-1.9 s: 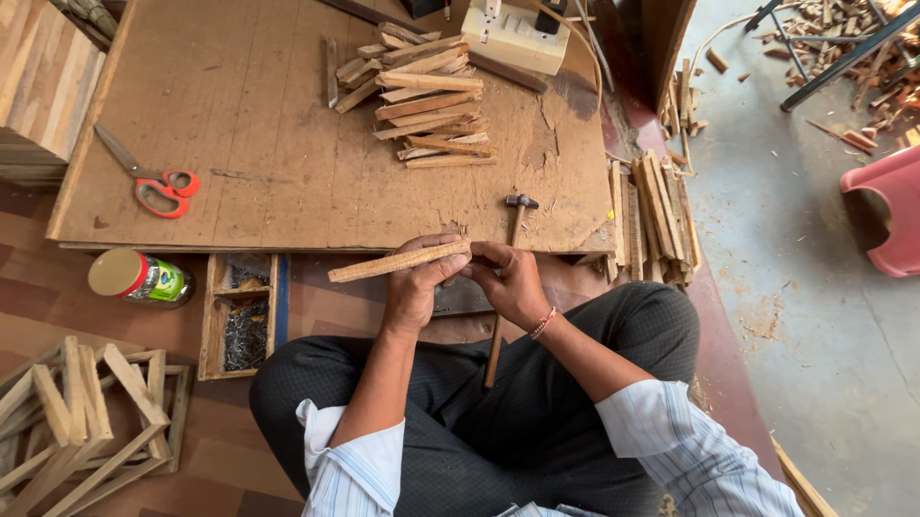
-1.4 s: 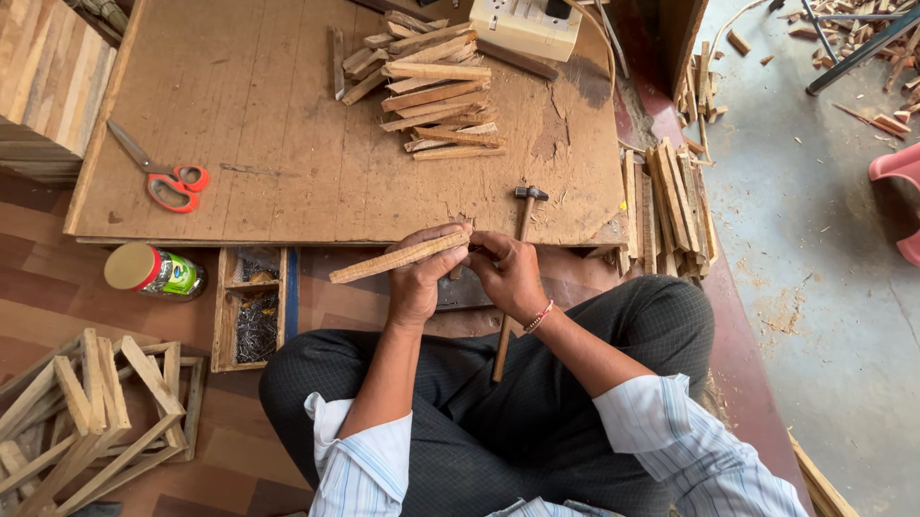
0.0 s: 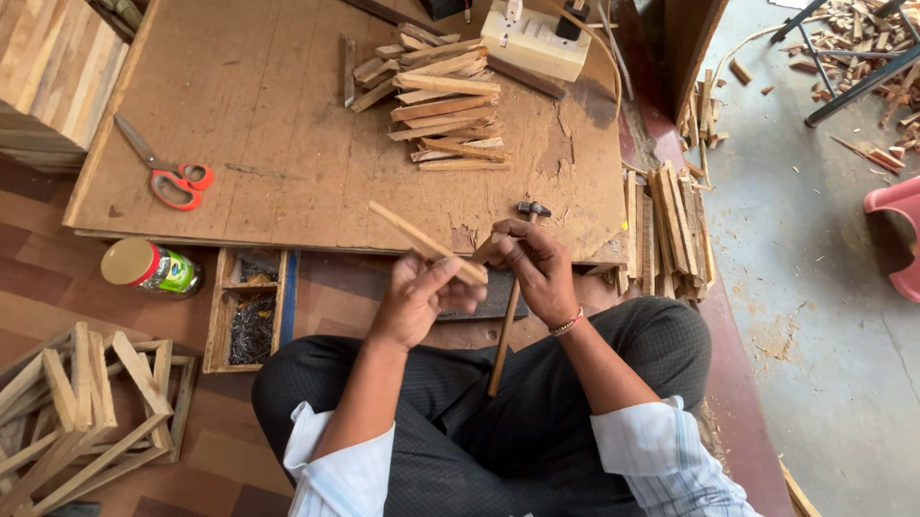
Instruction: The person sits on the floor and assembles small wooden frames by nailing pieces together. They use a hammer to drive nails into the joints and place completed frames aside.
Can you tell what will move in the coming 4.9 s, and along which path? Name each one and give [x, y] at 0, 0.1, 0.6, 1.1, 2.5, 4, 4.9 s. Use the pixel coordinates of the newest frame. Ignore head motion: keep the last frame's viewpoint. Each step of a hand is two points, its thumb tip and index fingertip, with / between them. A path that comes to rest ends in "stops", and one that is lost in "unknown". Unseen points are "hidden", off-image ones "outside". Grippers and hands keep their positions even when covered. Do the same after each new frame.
small hammer with wooden handle: [513, 294] [513, 294] [513, 294] [513, 294] [541, 270] [533, 277] [501, 318]
short wooden strip: [427, 243] [415, 226] [409, 262] [401, 262] [408, 253] [400, 258] [413, 217]
long wooden strip: [492, 248] [495, 248] [481, 265] [477, 263] hidden hidden [492, 257]
left hand: [448, 262]/[461, 262] [457, 262]/[457, 246] [466, 261]/[461, 246] [463, 263]/[464, 244] [469, 252]/[459, 246] [466, 248]/[451, 245] [455, 228]/[458, 231]
right hand: [502, 245]/[497, 227] [495, 253]/[496, 229] [474, 268]/[475, 252] [471, 270]/[471, 252] [582, 354]/[584, 324] [586, 350]/[587, 326] [500, 323]/[507, 308]

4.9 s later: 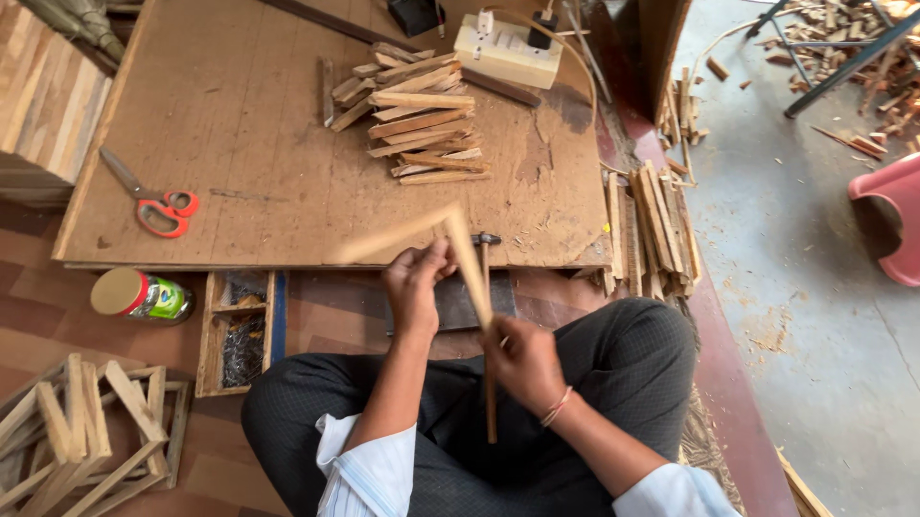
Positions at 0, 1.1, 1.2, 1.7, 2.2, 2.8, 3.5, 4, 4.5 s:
short wooden strip: [395, 234] [524, 138] stops
long wooden strip: [473, 270] [564, 180] [561, 193] stops
short wooden strip: [421, 101] [421, 101] [421, 101] [424, 101] [444, 192] [390, 210] [371, 210] [390, 225] [379, 274]
long wooden strip: hidden hidden hidden hidden hidden [620, 224] [613, 232] [651, 201] [455, 270]
short wooden strip: [444, 177] [463, 183] [455, 187] stops
left hand: [436, 243]/[439, 246] [432, 196]/[426, 188] [423, 168]/[421, 152] [413, 138]/[417, 107] [442, 202]/[437, 188] [420, 239]/[402, 232] [414, 228]/[403, 228] [449, 245]/[442, 231] [440, 272]/[434, 254]
right hand: [486, 334]/[492, 319] [535, 214]/[548, 210] [533, 216]/[546, 210] [525, 213]/[533, 209] [532, 213]/[540, 207] [610, 293]/[623, 260] [624, 268]/[627, 266] [724, 222]/[716, 214] [458, 280]/[453, 249]

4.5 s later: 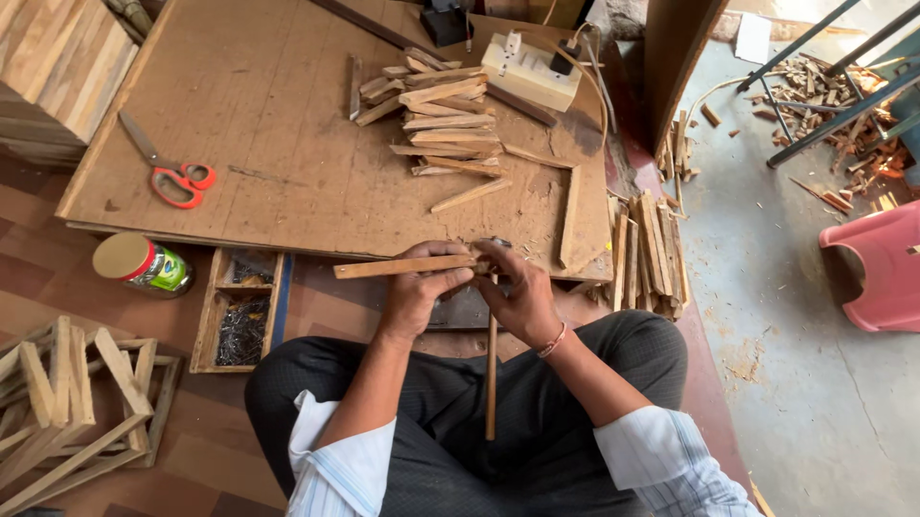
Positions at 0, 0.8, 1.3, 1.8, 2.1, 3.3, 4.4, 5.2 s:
small hammer with wooden handle: [492, 339] [492, 339] [492, 339] [500, 329] [549, 292] [527, 291] [513, 321] [513, 321]
short wooden strip: [539, 157] [539, 157] [539, 157] [539, 157] [539, 157] [539, 157] [539, 157] [435, 282]
long wooden strip: [569, 217] [569, 217] [569, 217] [569, 217] [569, 217] [569, 217] [568, 207] [508, 290]
short wooden strip: [405, 266] [404, 268] [402, 269] [411, 266] [414, 261] [404, 267] [451, 290] [392, 276]
long wooden strip: [482, 269] [476, 273] [475, 276] hidden hidden hidden [462, 222] [452, 236]
left hand: [466, 270]/[460, 252] [463, 275]/[465, 255] [462, 273]/[464, 255] [470, 262]/[465, 250] [471, 255]/[463, 251] [468, 259]/[459, 254] [458, 253]/[469, 255] [385, 245]/[392, 229]
right hand: [480, 279]/[479, 249] [468, 280]/[468, 273] [468, 280]/[465, 269] [499, 329]/[487, 334] [573, 349]/[578, 326] [564, 347]/[566, 324] [549, 246]/[570, 245] [542, 258]/[545, 251]

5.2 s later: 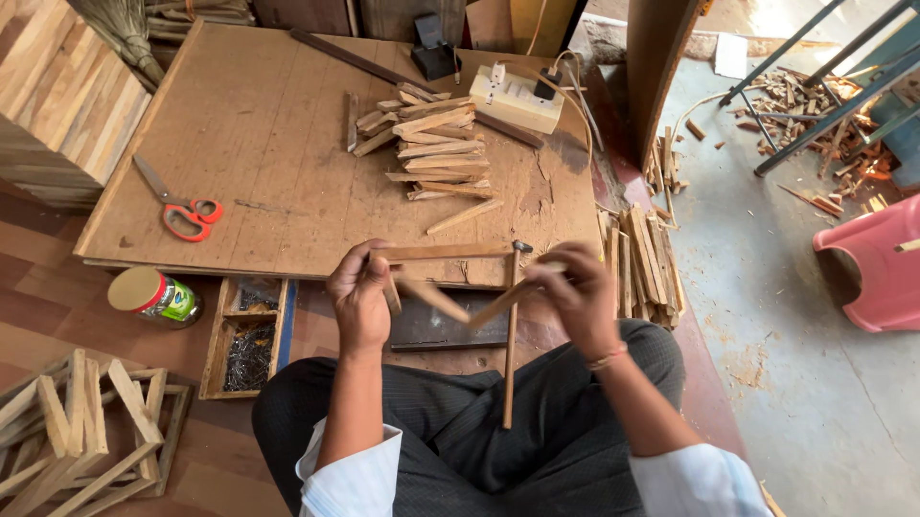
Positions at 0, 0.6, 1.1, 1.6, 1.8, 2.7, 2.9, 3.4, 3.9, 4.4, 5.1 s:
small hammer with wooden handle: [512, 333] [512, 333] [512, 333] [512, 333] [512, 333] [512, 333] [512, 333] [553, 304] [560, 309] [540, 311] [548, 300]
short wooden strip: [434, 299] [469, 303] hidden hidden hidden hidden hidden hidden hidden hidden hidden
long wooden strip: [503, 302] [438, 315] [397, 305] [403, 314] [405, 313] [407, 314] [410, 313] [406, 321] [402, 328] [401, 328] [403, 336]
short wooden strip: [391, 292] [374, 287] [368, 302] [376, 301] [377, 301] [377, 303] [377, 305] [375, 309] [369, 316] stops
long wooden strip: [446, 251] [423, 271] [415, 284] [419, 286] [421, 286] [422, 288] [423, 287] [423, 280] [418, 283] [416, 283] [406, 284]
left hand: [383, 262]/[389, 247] [414, 281]/[413, 285] [470, 291]/[468, 273] [478, 295]/[478, 276] [478, 294]/[478, 274] [478, 293]/[479, 275] [476, 291]/[478, 277] [479, 284]/[475, 277] [476, 284]/[468, 277] [472, 281]/[466, 275] [480, 288]/[475, 282]
right hand: [532, 268]/[535, 262] [470, 286]/[479, 273] [469, 304]/[481, 300] [474, 301]/[476, 293] [474, 301]/[475, 291] [475, 301]/[479, 297] [482, 305]/[498, 280] [570, 366]/[567, 342] [586, 371]/[587, 341] [581, 369]/[582, 341] [548, 324]/[537, 322]

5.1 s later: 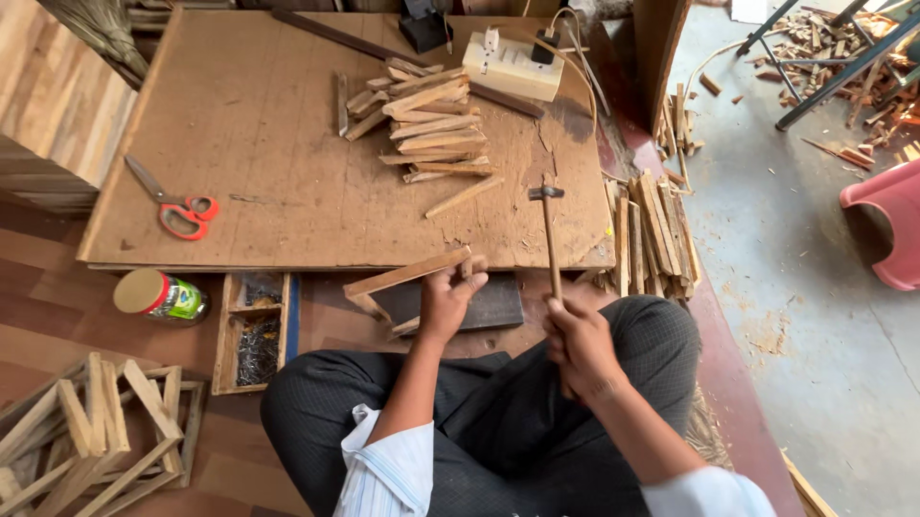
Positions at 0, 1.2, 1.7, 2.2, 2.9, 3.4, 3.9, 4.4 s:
small hammer with wooden handle: [555, 280] [550, 262] [550, 262] [550, 262] [550, 262] [550, 262] [550, 262] [549, 221]
short wooden strip: hidden [387, 272] [374, 272] [376, 280] [369, 297] [373, 297] [373, 296] [364, 303]
long wooden strip: [407, 326] [428, 244] [414, 246] [418, 259] [411, 275] [413, 271] [417, 267] [410, 265]
short wooden strip: [369, 309] [475, 320] [467, 312] [474, 303] hidden hidden hidden hidden
long wooden strip: [408, 271] [428, 336] [423, 334] [430, 320] [394, 307] [396, 307] [400, 309] [396, 315]
left hand: [484, 272]/[479, 265] [452, 274]/[463, 259] [445, 272]/[456, 257] [462, 278]/[465, 265] [470, 278]/[467, 260] [469, 272]/[470, 255] [472, 267]/[467, 258] [469, 257]/[458, 255]
right hand: [556, 304]/[545, 302] [474, 315]/[483, 300] [468, 312]/[472, 295] [476, 311]/[475, 292] [474, 286]/[477, 280] [470, 281]/[471, 271] [485, 284]/[490, 260] [569, 296]/[563, 284]

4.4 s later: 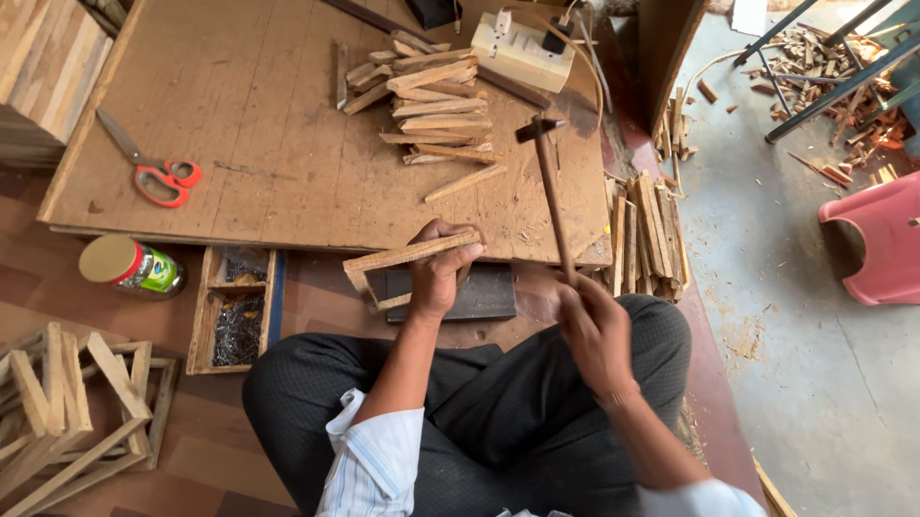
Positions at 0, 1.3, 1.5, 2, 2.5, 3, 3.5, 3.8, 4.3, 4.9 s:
small hammer with wooden handle: [555, 215] [541, 281] [535, 278] [538, 267] [530, 274] [508, 283] stops
short wooden strip: [362, 287] [357, 296] [358, 295] [120, 378] outside hidden hidden hidden hidden hidden
long wooden strip: [413, 251] [405, 256] [404, 257] [386, 218] outside hidden hidden hidden hidden hidden
long wooden strip: [395, 302] [391, 304] [392, 305] [364, 285] outside hidden hidden hidden hidden hidden
short wooden strip: [464, 182] [464, 182] [464, 182] [464, 182] [464, 182] [464, 182] [475, 189] [457, 175] [392, 241] [411, 258]
long wooden strip: hidden hidden hidden hidden hidden hidden [628, 231] [641, 235] [507, 267] [483, 267]
left hand: [474, 247]/[463, 244] [469, 243]/[464, 239] [471, 243]/[465, 236] [465, 232]/[453, 218] [116, 364]/[71, 378] [287, 251]/[270, 236] [444, 200]/[445, 191] [458, 222]/[461, 217] [451, 256]/[445, 243] [473, 265]/[468, 248]
right hand: [569, 293]/[564, 280] [593, 345]/[596, 321] [595, 349]/[591, 323] [531, 302]/[525, 300] [521, 302]/[518, 299] [519, 300]/[528, 278] [616, 271]/[632, 269] [652, 259]/[648, 260] [539, 257]/[541, 238] [466, 271]/[464, 263]

